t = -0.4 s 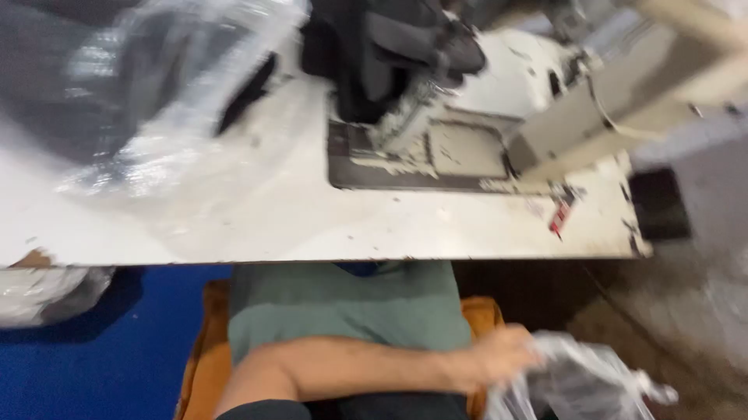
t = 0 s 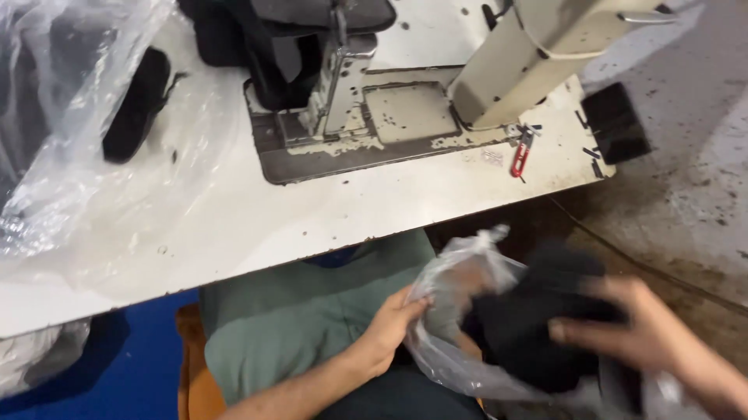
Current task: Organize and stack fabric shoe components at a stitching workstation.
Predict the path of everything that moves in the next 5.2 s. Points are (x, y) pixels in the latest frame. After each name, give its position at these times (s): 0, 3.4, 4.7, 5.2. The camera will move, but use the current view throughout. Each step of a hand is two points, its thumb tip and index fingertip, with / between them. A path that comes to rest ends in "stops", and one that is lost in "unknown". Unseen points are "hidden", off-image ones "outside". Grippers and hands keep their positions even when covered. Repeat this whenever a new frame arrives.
small bunch of black fabric shoe tongues: (543, 321) (398, 107) stops

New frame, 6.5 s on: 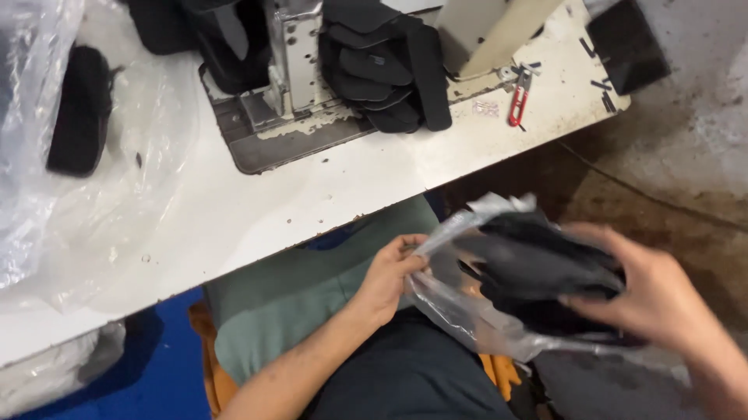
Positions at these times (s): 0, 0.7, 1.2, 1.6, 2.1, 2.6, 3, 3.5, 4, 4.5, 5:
small clear plastic bag: (491, 286) (469, 257) (485, 265) (494, 273) (511, 267) (546, 292) hidden hidden hidden hidden hidden
large bunch of black fabric shoe tongues: (547, 274) (425, 7) (394, 55) (409, 61) stops
black shoe tongue with logo: hidden hidden hidden hidden hidden hidden (430, 12) (415, 0) outside (346, 44) (336, 149)
left hand: (424, 264)/(429, 245) (404, 268)/(413, 253) (411, 274)/(420, 262) (431, 282)/(437, 272) (446, 297)/(454, 275) (507, 259)/(520, 244) (365, 283)/(371, 263) (365, 258)/(373, 242) (425, 253)/(428, 234) (385, 192)/(368, 140) (318, 194)/(302, 163)
right hand: (569, 301)/(576, 226) (454, 67)/outside (422, 107)/(398, 36) (412, 157)/(392, 85) (453, 325)/(461, 277) (527, 311)/(532, 307) (436, 91)/(434, 77) (421, 25)/(438, 17) outside (396, 131)/(404, 122) (352, 183)/(363, 144)

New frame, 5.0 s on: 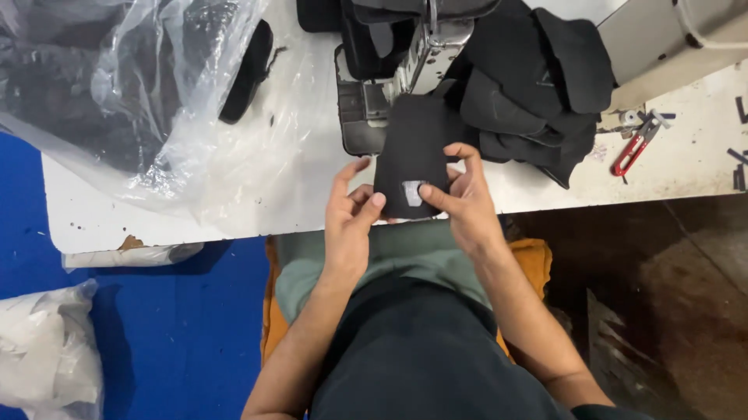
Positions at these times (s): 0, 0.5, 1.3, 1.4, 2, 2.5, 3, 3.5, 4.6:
black shoe tongue with logo: (414, 157) (420, 174) (407, 164) (402, 162) (404, 157) (403, 155) (387, 148) (388, 151) hidden
grey foam tongue lining: (245, 72) (245, 72) (245, 72) (244, 67) (247, 106) (247, 71) (373, 147) (378, 144) (376, 80)
grey foam tongue lining: hidden hidden hidden hidden (226, 92) (262, 74) stops
left hand: (387, 197)/(379, 163) (389, 200)/(379, 172) (297, 136)/(277, 111) (278, 101)/(243, 70) (284, 148)/(262, 123) (270, 107)/(254, 89) (364, 178)/(357, 156) (373, 175)/(362, 154) (385, 128)/(375, 80)
right hand: (419, 191)/(440, 153) (409, 209)/(421, 171) (400, 190)/(425, 164) (398, 188)/(417, 164) (405, 181)/(423, 153) (414, 181)/(427, 150) (402, 181)/(395, 159) (414, 193)/(402, 160) (418, 91)/(445, 20)

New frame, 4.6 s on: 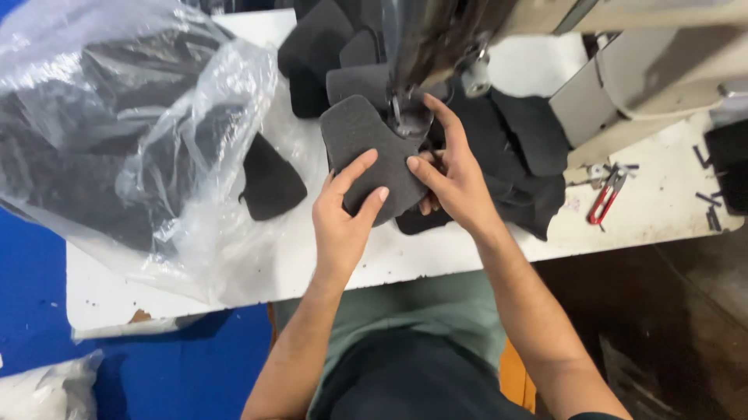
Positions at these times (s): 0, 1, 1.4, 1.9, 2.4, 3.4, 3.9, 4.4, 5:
grey foam tongue lining: (372, 161) (372, 103) (366, 83) (344, 116) (354, 136) (341, 116) (368, 149) (370, 130) (381, 89)
black shoe tongue with logo: (535, 133) (535, 133) (535, 133) (535, 133) (535, 133) (535, 133) (535, 133) (535, 133) (545, 112)
left hand: (384, 192)/(373, 154) (368, 137)/(372, 103) (365, 115)/(367, 81) (365, 148)/(352, 119) (385, 165)/(370, 134) (388, 163)/(359, 120) (439, 212)/(398, 160) (439, 183)/(403, 133) (373, 123)/(343, 76)
right hand: (410, 161)/(428, 104) (645, 100)/(741, 71) (664, 122)/outside (638, 108)/(728, 83) (649, 107)/outside (658, 114)/outside (660, 128)/(744, 71) (662, 137)/(742, 82) (510, 124)/(527, 99)

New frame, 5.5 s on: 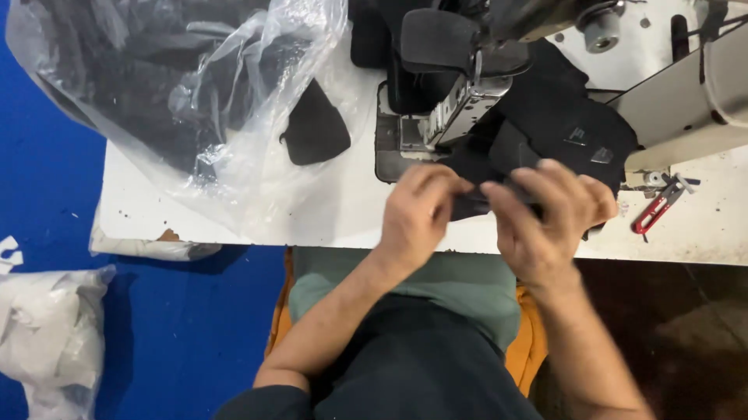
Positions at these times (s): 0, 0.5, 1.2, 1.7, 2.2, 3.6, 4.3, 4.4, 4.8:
grey foam tongue lining: (314, 126) (314, 126) (314, 126) (321, 122) (409, 182) (432, 76) (440, 53) (446, 43) (442, 8)
black shoe tongue with logo: (497, 198) (479, 249) (447, 222) (414, 200) (424, 193) hidden hidden hidden hidden
left hand: (452, 199)/(453, 177) (458, 244)/(457, 207) (428, 230)/(420, 204) (322, 139)/(302, 129) (402, 212)/(402, 195) (425, 118)/(427, 68) (425, 103)/(433, 62) (430, 95)/(436, 51) (433, 68)/(435, 19)
right hand: (497, 192)/(500, 183) (486, 193)/(491, 181) (471, 239)/(500, 207) (436, 221)/(449, 191) (430, 212)/(428, 195) (468, 102)/(516, 52) (744, 113)/outside outside outside

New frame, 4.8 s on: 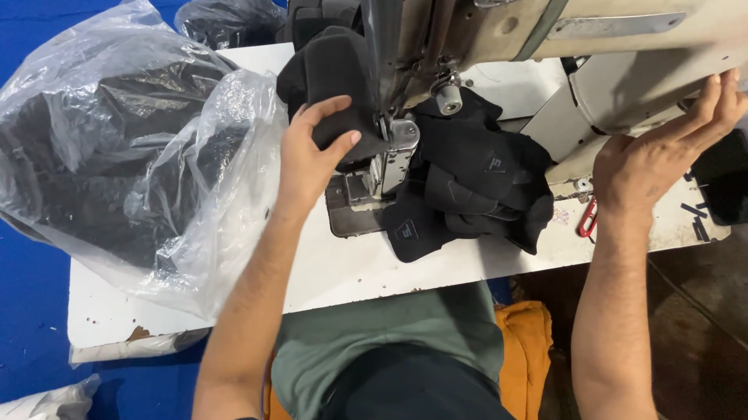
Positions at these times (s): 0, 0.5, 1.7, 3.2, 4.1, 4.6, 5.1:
grey foam tongue lining: (344, 99) (332, 164) (336, 155) (341, 108) (317, 154) stops
black shoe tongue with logo: (472, 154) (472, 154) (472, 154) (488, 146) (467, 227) (402, 250) (381, 262)
grey foam tongue lining: hidden hidden hidden hidden (229, 202) (262, 197) (344, 211)
left hand: (357, 139)/(348, 102) (365, 193)/(351, 163) (380, 196)/(347, 156) (362, 144)/(321, 106) (220, 237)/(219, 227) (270, 199)/(235, 172) (302, 249)/(316, 223)
right hand: (624, 116)/(714, 86) (625, 132)/(700, 101) (611, 119)/(696, 93) (491, 165)/(508, 119) (504, 243)/(511, 230) (427, 274)/(434, 249) (412, 268)/(406, 254)

